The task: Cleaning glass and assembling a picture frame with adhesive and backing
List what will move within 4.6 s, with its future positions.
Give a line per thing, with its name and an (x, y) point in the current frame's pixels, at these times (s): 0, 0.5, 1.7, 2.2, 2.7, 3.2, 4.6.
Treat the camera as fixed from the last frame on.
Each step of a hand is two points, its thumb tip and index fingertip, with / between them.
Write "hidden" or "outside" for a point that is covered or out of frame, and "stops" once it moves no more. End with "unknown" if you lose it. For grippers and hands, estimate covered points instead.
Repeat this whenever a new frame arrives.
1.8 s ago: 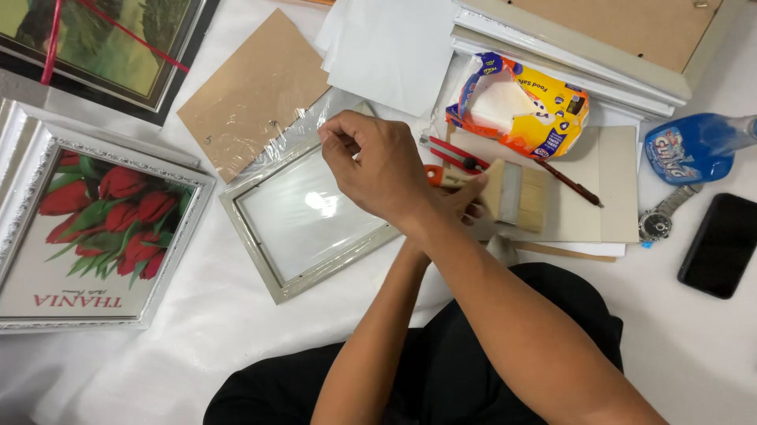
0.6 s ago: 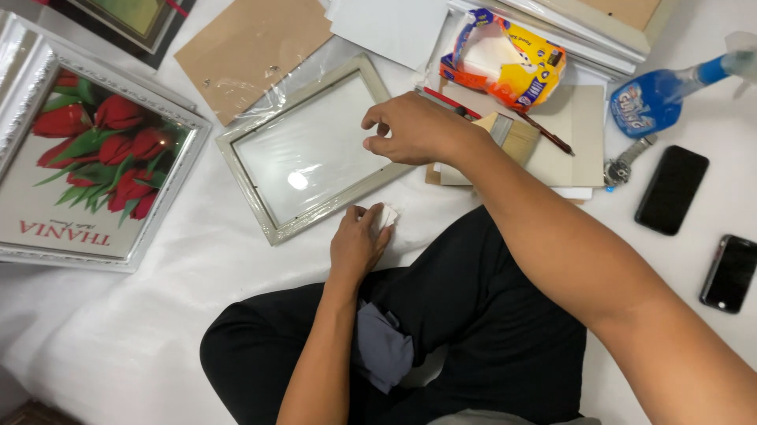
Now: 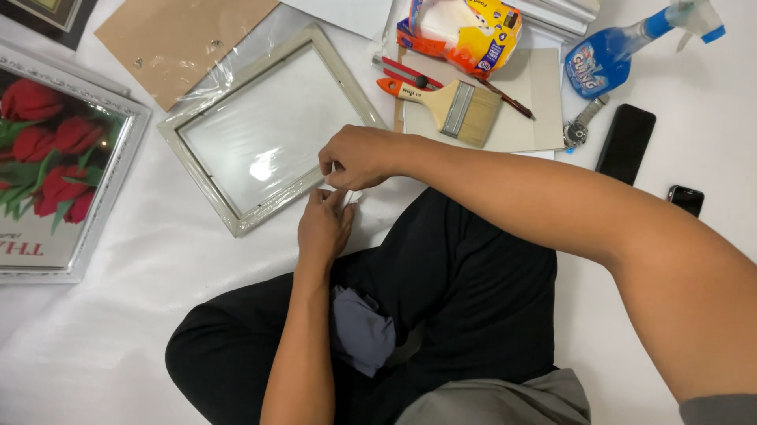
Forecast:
crumpled white tissue: (348, 197) (322, 192) (337, 122) (357, 109) (350, 116) (343, 124) (241, 179)
left hand: (352, 209)/(349, 194) (318, 203)/(319, 191) (187, 151)/(184, 144) (152, 151)/(151, 147) (138, 149)/(151, 147) (139, 148)/(150, 147) (166, 144)/(170, 145)
right hand: (335, 180)/(334, 179) (326, 163)/(325, 157) (347, 132)/(339, 128) (356, 121)/(360, 118) (238, 245)/(250, 211) (312, 163)/(351, 131) (234, 223)/(234, 196)

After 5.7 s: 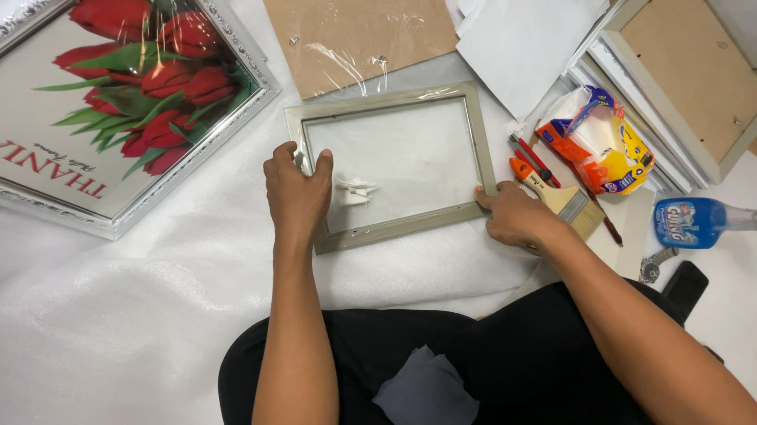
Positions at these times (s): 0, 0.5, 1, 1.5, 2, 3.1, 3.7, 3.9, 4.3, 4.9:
crumpled white tissue: (352, 190) (329, 194) (324, 180) (320, 154) (341, 164) (364, 128) (387, 207) (382, 146) (383, 131) (400, 145)
left hand: (328, 155)/(294, 150) (296, 169)/(282, 151) (282, 150)/(255, 147) (292, 148)/(264, 143) (288, 131)/(262, 137) (342, 166)/(339, 143) (345, 162)/(340, 143) (344, 163)/(339, 143) (341, 164)/(338, 142) (336, 161)/(315, 129)
right hand: (493, 219)/(479, 197) (333, 241)/(330, 199) (329, 214)/(328, 176) (336, 192)/(325, 153) (321, 201)/(346, 161) (353, 163)/(366, 129) (376, 251)/(390, 212) (368, 180)/(386, 146) (369, 166)/(387, 130) (388, 173)/(403, 141)

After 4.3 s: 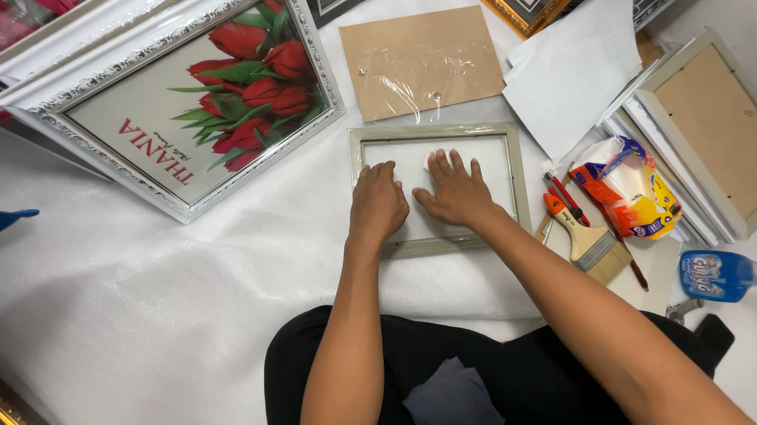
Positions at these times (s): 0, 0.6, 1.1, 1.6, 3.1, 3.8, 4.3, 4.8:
crumpled white tissue: (432, 161) (446, 174) (454, 186) (467, 164) (489, 190) (482, 143) (388, 149) (466, 157)
left hand: (395, 185)/(392, 166) (393, 181)/(376, 152) (389, 182)/(371, 151) (389, 183)/(371, 152) (386, 185)/(367, 155) (385, 188)/(371, 159) (375, 186)/(358, 155) (367, 181)/(354, 149)
right hand: (417, 189)/(434, 161) (433, 198)/(447, 172) (439, 216)/(455, 186) (452, 191)/(469, 163) (474, 222)/(490, 191) (465, 172)/(484, 145) (376, 182)/(383, 154) (453, 185)/(465, 159)

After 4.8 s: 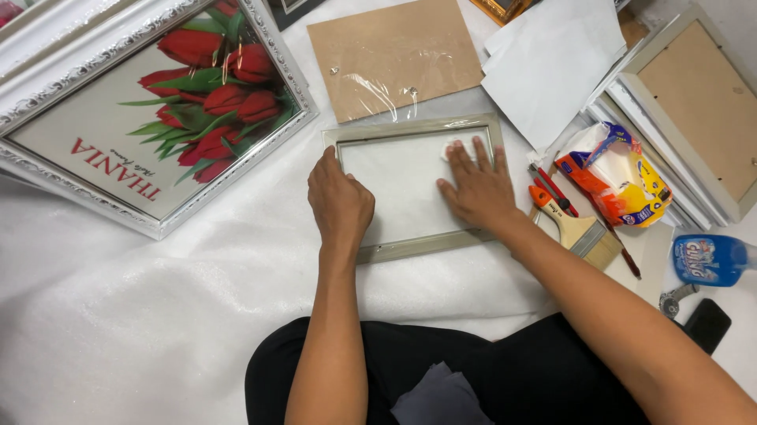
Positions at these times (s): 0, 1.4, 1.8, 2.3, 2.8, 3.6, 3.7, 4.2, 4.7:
crumpled white tissue: (451, 151) (444, 172) (453, 181) (464, 195) (464, 195) (413, 197) (377, 199) (463, 208) (426, 206)
left hand: (348, 183)/(333, 150) (351, 171)/(327, 150) (352, 172)/(326, 151) (377, 175)/(359, 158) (432, 227)/(425, 200) (444, 214)/(395, 197) (411, 211)/(355, 198) (498, 230)/(449, 210) (464, 223)/(408, 209)
right hand: (439, 181)/(451, 153) (423, 196)/(444, 172) (372, 233)/(375, 196) (467, 235)/(455, 211) (514, 176)/(494, 155) (532, 169)/(514, 146) (530, 167)/(513, 144) (527, 167)/(510, 144) (512, 169)/(499, 148)

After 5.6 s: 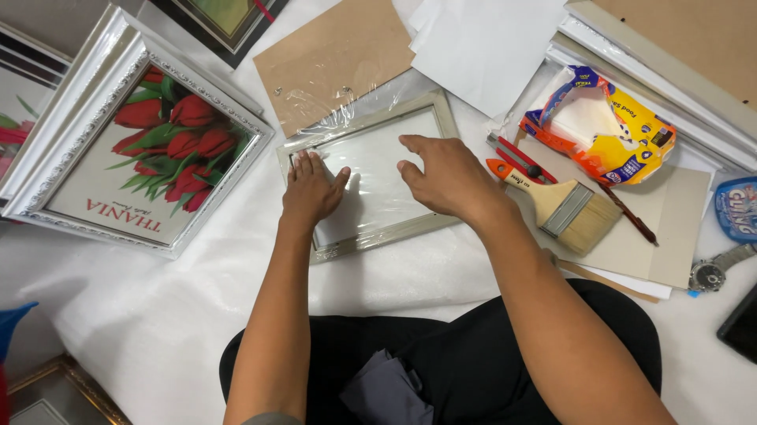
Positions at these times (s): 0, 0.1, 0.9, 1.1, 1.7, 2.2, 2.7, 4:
crumpled white tissue: (303, 155) (307, 159) (336, 173) (325, 149) (370, 219) (364, 156) (375, 173) (406, 180)
left hand: (349, 165)/(313, 158) (353, 173)/(315, 162) (375, 194)/(342, 178) (370, 167)/(335, 154) (410, 247)/(373, 222) (401, 177)/(367, 161) (418, 205)/(384, 177) (451, 220)/(412, 185)
right hand: (413, 169)/(411, 147) (415, 174)/(410, 153) (413, 178)/(409, 157) (412, 173)/(407, 154) (419, 179)/(415, 158) (419, 170)/(410, 151) (422, 166)/(415, 151) (438, 159)/(429, 140)

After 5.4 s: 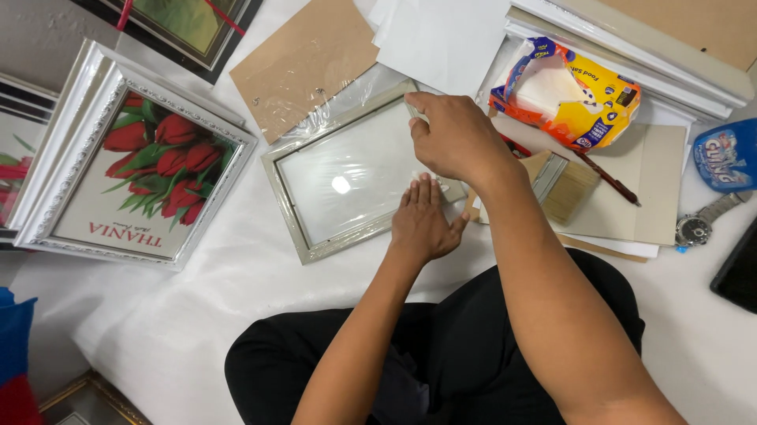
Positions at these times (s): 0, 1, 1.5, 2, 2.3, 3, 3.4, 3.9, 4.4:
paintbrush with orange-tipped handle: (545, 179) (545, 179) (545, 179) (545, 179) (553, 173) (360, 177) (390, 174) (355, 215) (367, 196)
left hand: (464, 217)/(431, 183) (427, 187)/(405, 145) (417, 187)/(413, 180) (472, 155)/(458, 143) (504, 141)/(488, 138) (293, 179)/(292, 184) (288, 194)/(292, 184) (209, 191)/(227, 184) (227, 187)/(240, 185)
right hand: (422, 122)/(414, 105) (407, 127)/(398, 108) (393, 131)/(382, 113) (398, 138)/(389, 120) (397, 132)/(387, 115) (362, 202)/(365, 153) (374, 188)/(364, 167) (329, 226)/(319, 207) (347, 206)/(329, 192)

